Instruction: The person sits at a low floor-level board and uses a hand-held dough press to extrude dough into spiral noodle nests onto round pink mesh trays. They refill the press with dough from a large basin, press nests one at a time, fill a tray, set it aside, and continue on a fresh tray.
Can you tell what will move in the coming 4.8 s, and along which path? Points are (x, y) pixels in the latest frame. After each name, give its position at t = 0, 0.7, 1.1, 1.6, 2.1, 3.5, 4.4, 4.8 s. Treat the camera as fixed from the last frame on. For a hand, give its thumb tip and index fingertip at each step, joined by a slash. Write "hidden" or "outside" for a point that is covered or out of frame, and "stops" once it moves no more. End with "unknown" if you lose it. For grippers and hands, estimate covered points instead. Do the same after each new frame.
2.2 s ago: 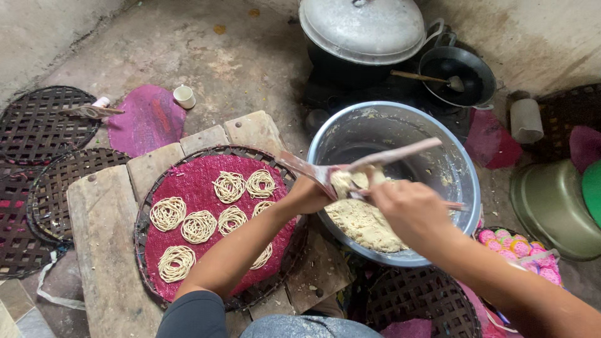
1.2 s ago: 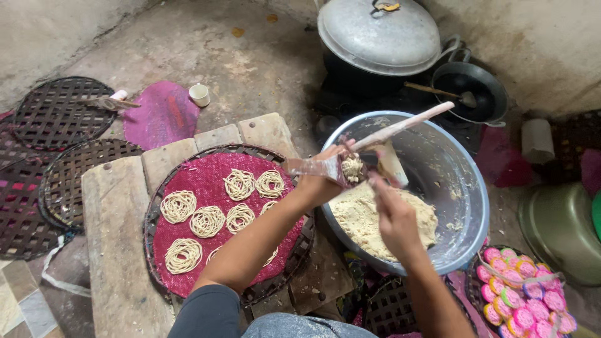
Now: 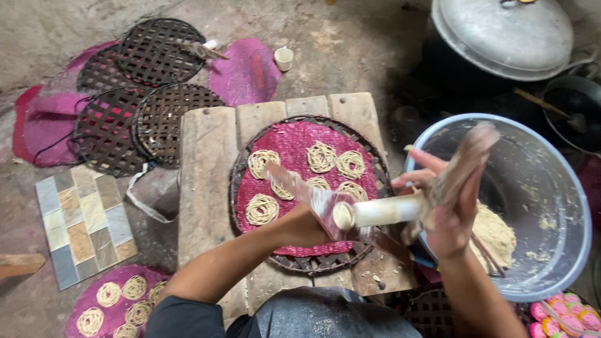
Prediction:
wooden dough press: (371, 212) (355, 213) (415, 220) (400, 203) (343, 204) (317, 184) (369, 195) (414, 221)
round woven tray with pink mesh and noodle nests: (310, 194) (310, 194) (313, 196) (302, 171) (323, 193) stops
left hand: (353, 239)/(360, 216) (329, 223)/(346, 201) (298, 114)/(303, 109) (228, 146)/(229, 124) (257, 168)/(270, 150) (247, 140)/(257, 140) (273, 201)/(281, 189) (282, 197)/(282, 195)
right hand: (439, 206)/(451, 165) (377, 266)/(363, 228) (404, 275)/(397, 241) (391, 260)/(384, 224) (374, 237)/(347, 231) (336, 198)/(356, 224) (393, 233)/(369, 223) (426, 261)/(394, 243)

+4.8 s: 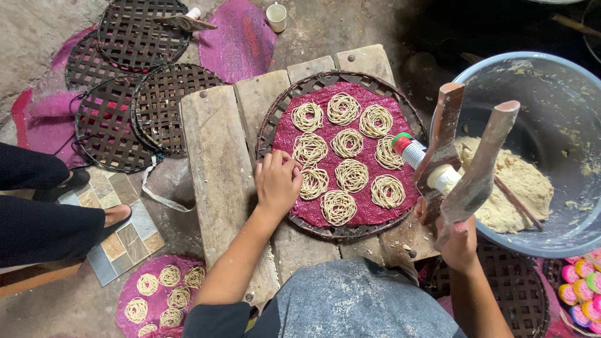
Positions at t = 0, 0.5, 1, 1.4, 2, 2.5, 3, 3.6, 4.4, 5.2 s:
wooden dough press: (445, 179) (436, 177) (448, 182) (530, 240) (436, 240) (390, 134) (448, 81) (501, 125) (489, 99) (570, 163)
blue basin of dough: (531, 154) (531, 154) (531, 154) (531, 154) (531, 154) (531, 154) (522, 176) outside (562, 194) outside
left hand: (297, 170)/(297, 168) (308, 168)/(315, 162) (283, 167)/(292, 153) (236, 170)/(222, 148) (314, 252)/(298, 213) (408, 148)/(420, 133) (453, 110)/(456, 100) (509, 146)/(500, 139) (497, 125)/(478, 117) (549, 208)/(554, 196)
right hand: (463, 222)/(423, 204) (455, 223)/(418, 193) (468, 232)/(429, 198) (499, 273)/(489, 229) (442, 292)/(427, 270) outside/(596, 250) (583, 189)/(564, 182) outside outside outside

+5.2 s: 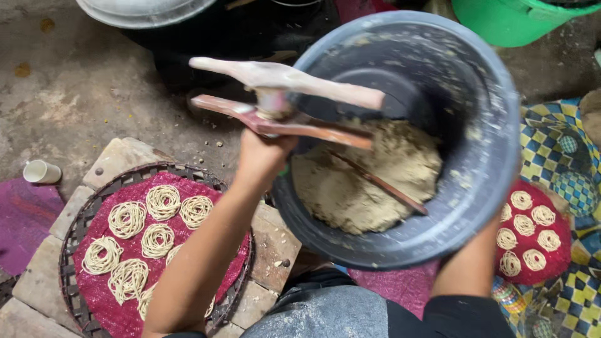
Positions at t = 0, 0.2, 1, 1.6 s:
wooden dough press: (272, 101) (339, 139) (362, 166) (181, 210)
blue basin of dough: (394, 141) (441, 182) (395, 226) (379, 222)
left hand: (295, 138)/(292, 127) (352, 168)/(346, 155) (370, 194)/(366, 183) (217, 214)/(220, 190)
right hand: (489, 136)/(477, 125) (525, 183)/(511, 170) (462, 201)/(449, 195) (371, 110)/(394, 93)

